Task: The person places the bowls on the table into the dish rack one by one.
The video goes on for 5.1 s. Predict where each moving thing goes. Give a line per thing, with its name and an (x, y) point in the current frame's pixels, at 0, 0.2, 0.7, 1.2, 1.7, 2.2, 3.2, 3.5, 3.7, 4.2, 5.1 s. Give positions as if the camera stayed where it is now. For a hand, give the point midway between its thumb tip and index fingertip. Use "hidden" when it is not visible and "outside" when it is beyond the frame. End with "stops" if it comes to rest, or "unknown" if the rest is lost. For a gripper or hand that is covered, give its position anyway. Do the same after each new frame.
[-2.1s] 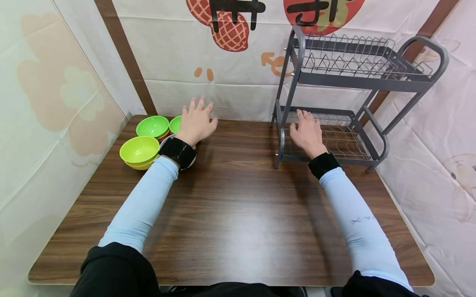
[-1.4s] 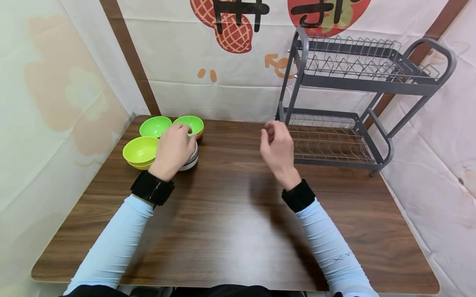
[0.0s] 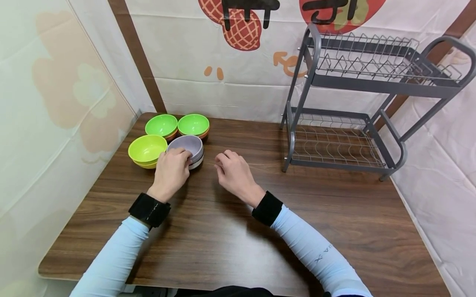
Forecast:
lavender bowl: (187, 148) (187, 148) (195, 141) (220, 138) (244, 137) (261, 136) (299, 137) (320, 126) (319, 118) (310, 110) (302, 115)
left hand: (181, 159) (180, 158) (189, 153) (210, 153) (231, 151) (245, 151) (280, 134) (279, 136) (280, 140) (284, 148) (283, 151)
right hand: (206, 164) (209, 164) (215, 157) (231, 152) (246, 151) (256, 152) (298, 152) (319, 139) (318, 125) (307, 113) (299, 113)

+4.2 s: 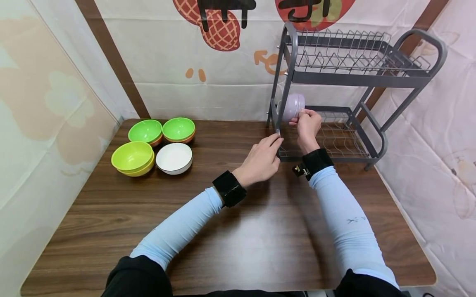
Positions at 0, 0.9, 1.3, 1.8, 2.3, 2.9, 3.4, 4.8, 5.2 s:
lavender bowl: (293, 107) (286, 112) stops
left hand: (270, 146) (269, 149) (269, 151) (270, 151) (269, 150) (250, 153) (241, 152) (131, 163) (132, 166)
right hand: (290, 110) (283, 111) (281, 110) (281, 110) (283, 113) (277, 139) (258, 144) (178, 164) (176, 166)

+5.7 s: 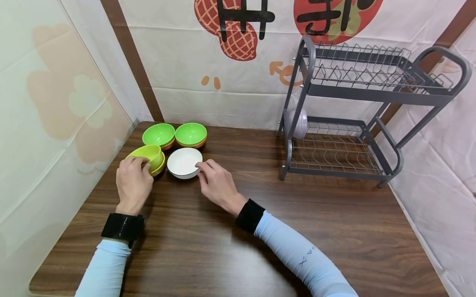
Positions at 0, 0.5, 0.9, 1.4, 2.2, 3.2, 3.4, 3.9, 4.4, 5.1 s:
lime yellow-green bowl: (145, 158) (158, 149) (173, 148) (194, 148) (224, 148) (251, 148) (257, 148) (278, 147) (316, 136) (326, 120)
left hand: (139, 164) (153, 159) (168, 158) (188, 158) (217, 160) (237, 159) (242, 157) (254, 145) (271, 151) (277, 160)
right hand: (188, 170) (194, 167) (202, 163) (216, 159) (228, 157) (243, 162) (247, 161) (276, 157) (314, 149) (324, 122)

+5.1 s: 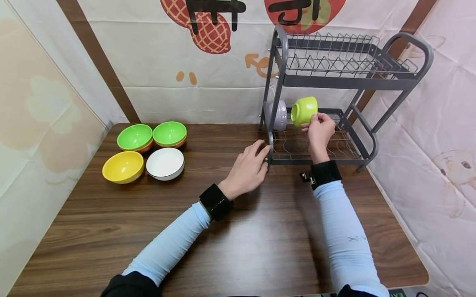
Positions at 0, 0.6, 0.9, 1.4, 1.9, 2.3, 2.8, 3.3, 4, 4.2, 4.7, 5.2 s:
lime yellow-green bowl: (304, 111) (297, 114) stops
left hand: (259, 154) (262, 155) (262, 155) (261, 155) (262, 155) (261, 155) (251, 156) (241, 158) (235, 158) (226, 155) (183, 158) (167, 169)
right hand: (303, 114) (295, 113) (293, 114) (291, 115) (291, 118) (292, 116) (286, 127) (264, 152) (254, 151) (246, 150) (208, 154) (181, 164)

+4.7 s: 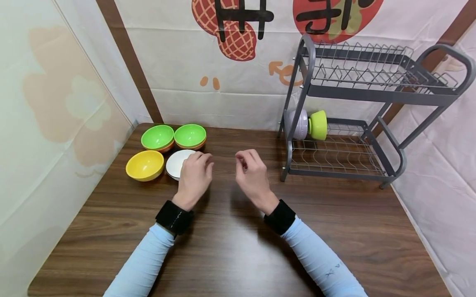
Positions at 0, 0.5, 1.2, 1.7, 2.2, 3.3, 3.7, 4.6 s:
white bowl with dark rim: (179, 163) (184, 162) (182, 162) (189, 162) (202, 157) (233, 152) (248, 150) (268, 148)
left hand: (203, 159) (187, 170) (181, 173) (187, 171) (200, 166) (228, 165) (240, 162) (254, 155)
right hand: (227, 158) (201, 165) (196, 171) (203, 166) (215, 159) (240, 158) (246, 159) (259, 162)

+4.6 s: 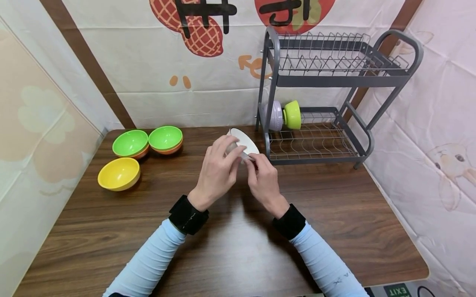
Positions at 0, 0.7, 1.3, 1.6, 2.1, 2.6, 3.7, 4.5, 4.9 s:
white bowl with dark rim: (242, 144) (277, 138) (308, 125) (317, 114) (317, 109) (312, 112) stops
left hand: (230, 152) (242, 144) (261, 149) (260, 150) (259, 151) (259, 152) (259, 152) (252, 144) (240, 152)
right hand: (237, 158) (277, 151) (306, 134) (315, 120) (314, 109) (307, 110) (308, 114) (306, 112) (284, 129)

